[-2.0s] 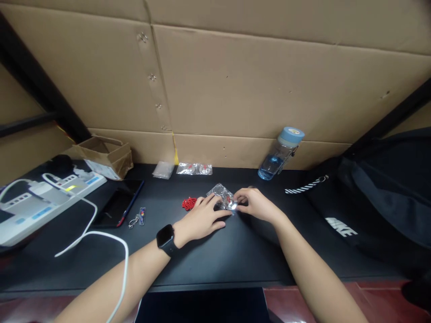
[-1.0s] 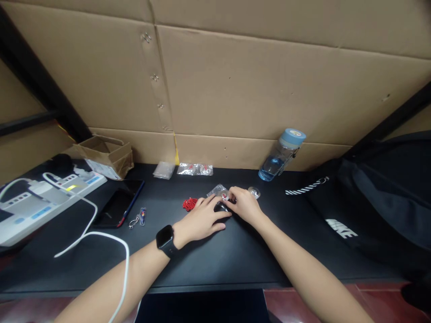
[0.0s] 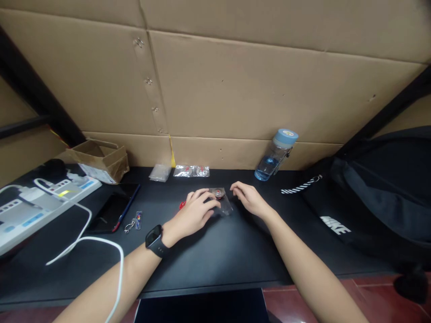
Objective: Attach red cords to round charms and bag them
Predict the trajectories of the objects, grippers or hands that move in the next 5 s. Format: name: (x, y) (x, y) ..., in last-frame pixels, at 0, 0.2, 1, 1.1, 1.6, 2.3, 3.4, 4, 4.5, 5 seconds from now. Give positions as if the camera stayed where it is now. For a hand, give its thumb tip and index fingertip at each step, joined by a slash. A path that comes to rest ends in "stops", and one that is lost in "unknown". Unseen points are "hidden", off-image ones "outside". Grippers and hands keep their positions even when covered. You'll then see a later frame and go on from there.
clear plastic bag: (220, 201) (219, 202) (218, 197) (218, 196) (220, 199) (220, 205) (221, 186) (216, 172) stops
round silver charm: (219, 194) (219, 193) (218, 198) (219, 199) (221, 202) (220, 206) (221, 186) (217, 172) stops
left hand: (212, 211)/(220, 209) (209, 208)/(219, 202) (208, 199)/(208, 203) (209, 199)/(208, 204) (216, 197)/(212, 197) (220, 212)/(218, 205) (196, 191)/(197, 192) (187, 186)/(189, 189) (188, 186)/(190, 187) (190, 182)/(193, 182)
right hand: (234, 192)/(230, 193) (229, 203)/(227, 197) (226, 200)/(227, 202) (227, 199)/(228, 202) (230, 201)/(233, 208) (226, 210)/(221, 204) (228, 187)/(226, 179) (218, 175)/(219, 173) (236, 174)/(232, 172) (247, 177)/(241, 172)

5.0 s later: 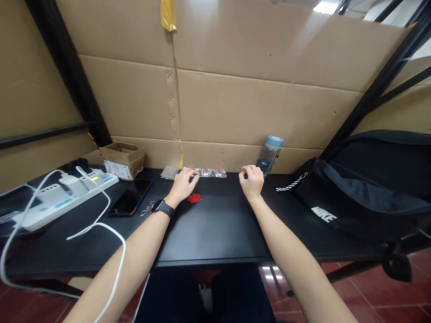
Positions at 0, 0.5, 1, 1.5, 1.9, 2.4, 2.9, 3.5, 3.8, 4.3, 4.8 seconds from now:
round silver charm: (249, 189) (248, 188) (248, 189) (247, 190) (229, 184) (220, 187) (218, 185) stops
small red cord: hidden hidden hidden hidden hidden (200, 189) (210, 186) (214, 187) stops
left hand: (198, 177)/(200, 178) (194, 186)/(196, 185) (197, 187)/(199, 188) (196, 192)/(195, 193) (200, 193)/(197, 195) (202, 188)/(202, 190) (212, 186)/(212, 185) (214, 186)/(214, 187) (215, 186)/(214, 187) (214, 184)/(214, 185) (216, 187)/(215, 187)
right hand: (246, 173)/(240, 170) (247, 191)/(242, 183) (248, 193)/(243, 186) (248, 192)/(243, 187) (230, 190)/(227, 183) (222, 194)/(218, 185) (219, 194)/(217, 180) (218, 194)/(218, 177) (218, 193)/(218, 178) (218, 187)/(217, 189) (217, 189)/(217, 192)

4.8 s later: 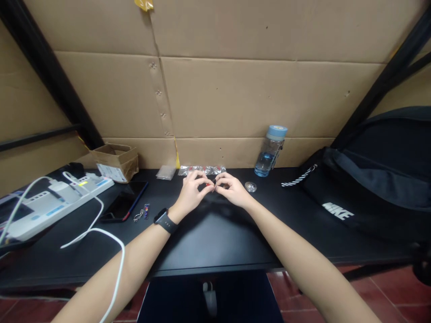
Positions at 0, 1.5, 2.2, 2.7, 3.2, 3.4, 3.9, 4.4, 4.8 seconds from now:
round silver charm: (215, 183) (229, 186) (228, 186) (231, 185) (238, 182) (240, 182) (238, 182) (238, 183) (227, 186)
small red cord: (214, 187) (231, 187) (231, 186) (233, 185) (241, 183) (243, 182) (240, 182) (240, 183) (230, 186)
clear plastic bag: hidden (168, 172) (166, 171) (147, 163) (210, 175) (228, 192) (230, 195) (222, 189) (224, 192)
left hand: (213, 185)/(213, 186) (161, 169)/(165, 164) (162, 169)/(163, 167) (145, 159)/(142, 155) (205, 183)/(212, 179) (220, 205)/(229, 198) (223, 213)/(227, 202) (221, 207)/(225, 200) (222, 195)/(221, 182)
right hand: (214, 188)/(214, 191) (232, 183)/(233, 186) (232, 183)/(233, 186) (234, 182)/(236, 185) (242, 179)/(245, 182) (244, 178)/(246, 182) (243, 178)/(244, 181) (242, 179)/(243, 182) (233, 182)/(233, 186)

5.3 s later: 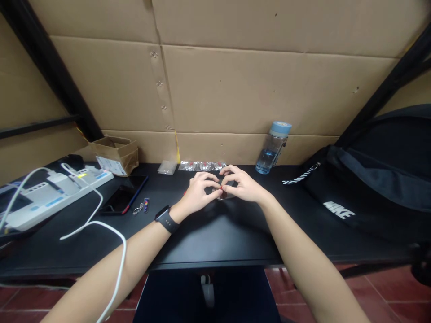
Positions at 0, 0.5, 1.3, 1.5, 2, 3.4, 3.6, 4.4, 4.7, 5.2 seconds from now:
round silver charm: (222, 192) (220, 216) (221, 220) stops
round silver charm: (251, 183) (251, 182) (251, 182) (251, 183) (251, 183) (217, 176) stops
small red cord: (222, 189) (223, 211) (222, 220) stops
small red cord: hidden hidden hidden hidden (195, 194) (214, 178) (214, 179) (212, 179) (210, 179) (214, 181)
left hand: (221, 191)/(221, 191) (224, 212)/(222, 212) (194, 189)/(195, 187) (196, 195)/(197, 193) (197, 194)/(195, 195) (212, 177)/(213, 177) stops
right hand: (223, 188)/(222, 191) (253, 185)/(249, 175) (254, 189)/(250, 179) (253, 188)/(249, 178) (252, 188)/(248, 180) (219, 188)/(220, 166) (217, 190)/(218, 168) (213, 189)/(218, 169) (211, 187)/(218, 173) (217, 181)/(214, 182)

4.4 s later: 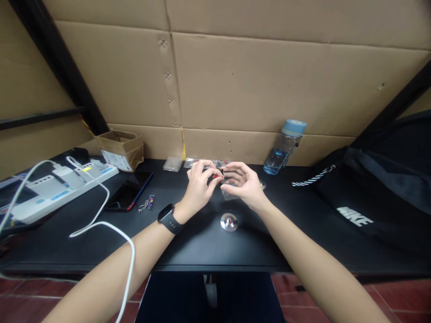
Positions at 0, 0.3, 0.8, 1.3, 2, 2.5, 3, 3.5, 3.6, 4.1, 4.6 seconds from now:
round silver charm: (230, 222) (230, 222) (230, 222) (230, 222) (230, 223) (230, 192) (224, 178) (223, 176) stops
round silver charm: (223, 176) (222, 176) (224, 177) (224, 189) (242, 192) (243, 189) (231, 178) (226, 177) stops
small red cord: (230, 222) (230, 222) (230, 222) (230, 222) (231, 221) (227, 193) (221, 178) stops
small red cord: (221, 179) (219, 178) (223, 180) (227, 188) (246, 191) (246, 189) (235, 175) (228, 176) (228, 176) (230, 179) (230, 181)
left hand: (220, 177)/(221, 177) (219, 177)/(220, 176) (221, 177)/(222, 177) (215, 174)/(222, 176) (234, 227)/(234, 226) (228, 192)/(227, 195) (221, 177)/(220, 178) (219, 176)/(219, 177) (218, 176)/(218, 177) (217, 174)/(216, 175) (217, 172)/(216, 169)
right hand: (222, 189)/(227, 168) (221, 188)/(227, 172) (227, 181)/(223, 182) (228, 187)/(229, 191) (247, 189)/(251, 192) (248, 186)/(249, 190) (238, 173)/(239, 178) (228, 174)/(227, 178) (227, 175)/(226, 178) (221, 186)/(226, 169) (223, 184)/(228, 167)

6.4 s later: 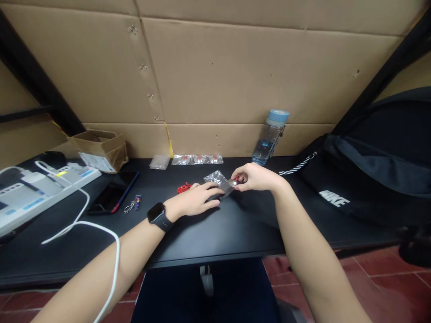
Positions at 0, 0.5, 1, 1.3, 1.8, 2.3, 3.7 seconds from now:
round silver charm: (234, 183) (231, 186) (226, 187) (226, 188) (222, 184) (219, 179) (214, 177)
round silver charm: (235, 182) (233, 186) (228, 187) (227, 188) (224, 184) (219, 179) (215, 177)
small red cord: (239, 179) (233, 186) (230, 185) (224, 188) (223, 183) (218, 179) (213, 177)
left hand: (220, 202)/(225, 194) (222, 206)/(228, 197) (223, 206)/(228, 197) (223, 206)/(229, 197) (222, 205)/(228, 195) (221, 205)/(226, 194) (211, 183)/(210, 184)
right hand: (238, 189)/(232, 183) (236, 194)/(234, 190) (231, 194)/(231, 188) (235, 191)/(229, 189) (226, 188)/(228, 182) (219, 184)/(225, 176) (221, 181)/(221, 177)

